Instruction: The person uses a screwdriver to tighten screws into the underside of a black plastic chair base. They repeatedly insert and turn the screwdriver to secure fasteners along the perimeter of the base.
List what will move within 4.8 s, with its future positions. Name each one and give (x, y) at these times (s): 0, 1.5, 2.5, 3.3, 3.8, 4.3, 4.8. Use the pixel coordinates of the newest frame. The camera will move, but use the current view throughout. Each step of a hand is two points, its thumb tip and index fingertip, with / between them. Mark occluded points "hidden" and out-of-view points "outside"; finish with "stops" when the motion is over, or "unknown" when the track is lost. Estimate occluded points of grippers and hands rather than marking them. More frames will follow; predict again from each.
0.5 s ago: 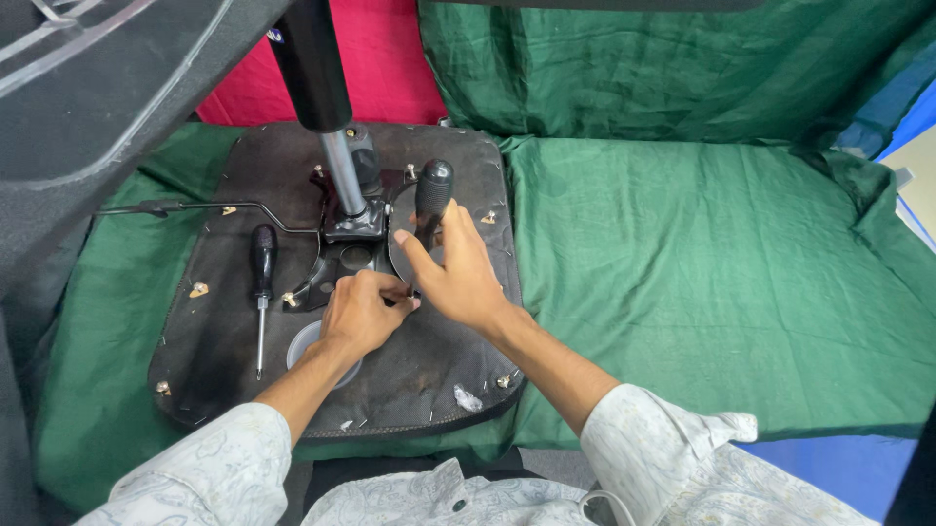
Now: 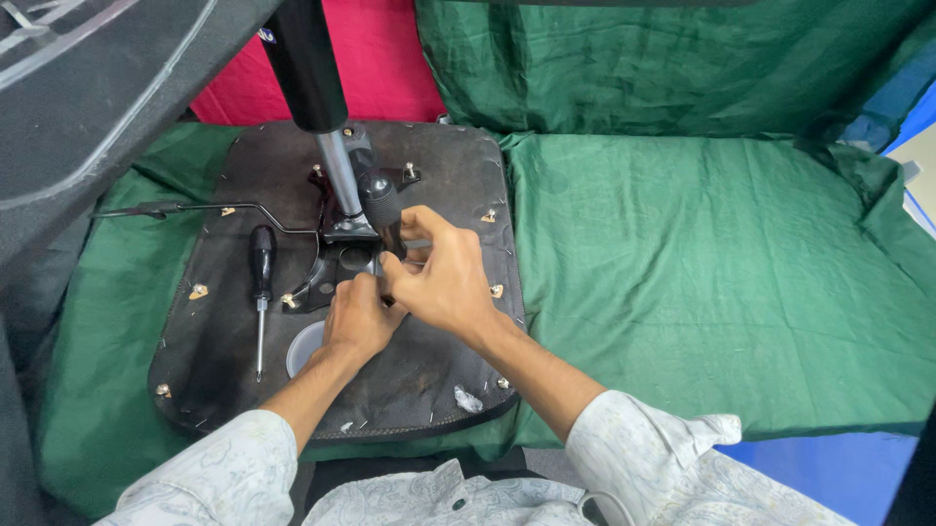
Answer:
screwdriver with black ribbed handle: (386, 222) (385, 230) (264, 208) (356, 188) (422, 203) (424, 212) (426, 215)
left hand: (408, 300)/(391, 295) (405, 303)/(398, 301) (349, 326)/(336, 274) (386, 328)/(363, 282) (412, 307)/(403, 291) (417, 302)/(410, 290) (417, 295)/(405, 293)
right hand: (385, 255)/(399, 221) (384, 267)/(387, 249) (258, 282)/(280, 212) (336, 238)/(347, 205) (402, 237)/(410, 218) (410, 245)/(413, 232) (407, 251)/(414, 239)

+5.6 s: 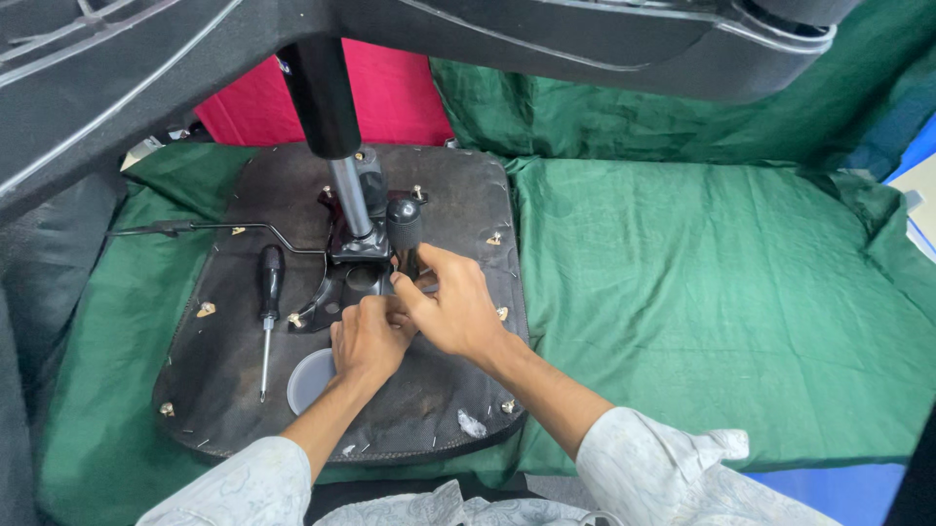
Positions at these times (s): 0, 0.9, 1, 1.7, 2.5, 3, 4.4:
screwdriver with black ribbed handle: (405, 244) (403, 248) (403, 245) (411, 235) (406, 251) (417, 248) (554, 258)
left hand: (410, 317)/(404, 311) (412, 320)/(400, 316) (411, 318)/(399, 313) (421, 322)/(403, 315) (412, 323)/(402, 314) (412, 319)/(405, 315) (508, 322)/(505, 299)
right hand: (399, 277)/(402, 267) (398, 279)/(399, 269) (392, 273)/(398, 267) (401, 269)/(403, 253) (392, 283)/(424, 272) (394, 277)/(410, 255) (531, 267)/(539, 252)

